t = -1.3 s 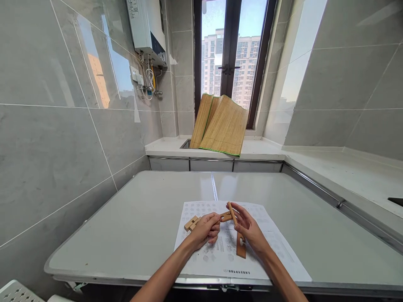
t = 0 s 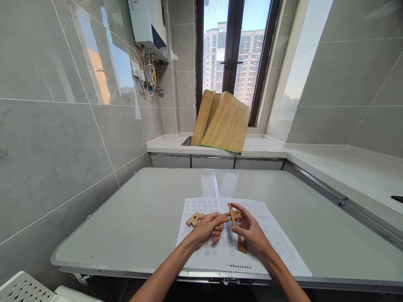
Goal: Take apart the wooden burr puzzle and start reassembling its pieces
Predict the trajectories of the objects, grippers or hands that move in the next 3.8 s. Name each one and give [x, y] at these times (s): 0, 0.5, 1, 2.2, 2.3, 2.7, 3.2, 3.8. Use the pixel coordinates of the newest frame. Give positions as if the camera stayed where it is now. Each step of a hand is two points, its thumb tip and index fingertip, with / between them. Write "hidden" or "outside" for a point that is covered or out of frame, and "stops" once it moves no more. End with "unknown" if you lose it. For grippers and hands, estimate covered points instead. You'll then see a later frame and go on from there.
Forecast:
right hand: [231, 227]/[232, 204] [230, 231]/[230, 206] [228, 234]/[232, 204] [228, 235]/[230, 205] [228, 234]/[230, 205] [229, 234]/[229, 206] [229, 234]/[230, 206] [242, 234]/[242, 216]

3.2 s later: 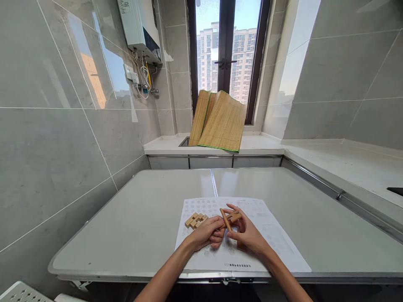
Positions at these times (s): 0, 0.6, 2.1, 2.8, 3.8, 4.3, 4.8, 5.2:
brown notched wooden puzzle piece: [231, 218] [226, 210] [225, 207] [233, 218] [248, 203] [256, 201] [261, 203] [261, 203]
brown C-shaped wooden puzzle piece: hidden [241, 237] [235, 222] [231, 227] [250, 209] [259, 204] stops
brown slotted wooden puzzle piece: [226, 221] [223, 216] [224, 214] [234, 227] [250, 208] [259, 204] stops
left hand: [226, 220]/[220, 227] [222, 215]/[221, 222] [225, 217]/[229, 219] [236, 233]/[233, 245] [234, 239]/[237, 238] [233, 241]/[237, 240] [220, 232]/[223, 235] [200, 225]/[196, 210]
right hand: [227, 234]/[228, 206] [240, 234]/[240, 216] [233, 229]/[239, 212] [229, 232]/[238, 215] [244, 210]/[254, 199] [251, 203]/[264, 197] [250, 232]/[251, 228] [250, 233]/[249, 232]

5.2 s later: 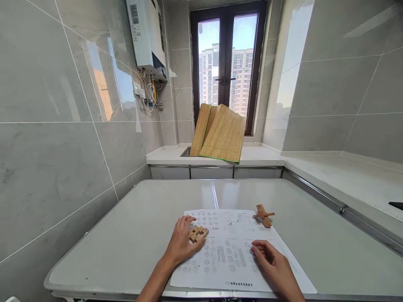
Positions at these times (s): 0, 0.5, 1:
left hand: [202, 239]/[198, 222] [205, 255]/[203, 229] [203, 254]/[200, 227]

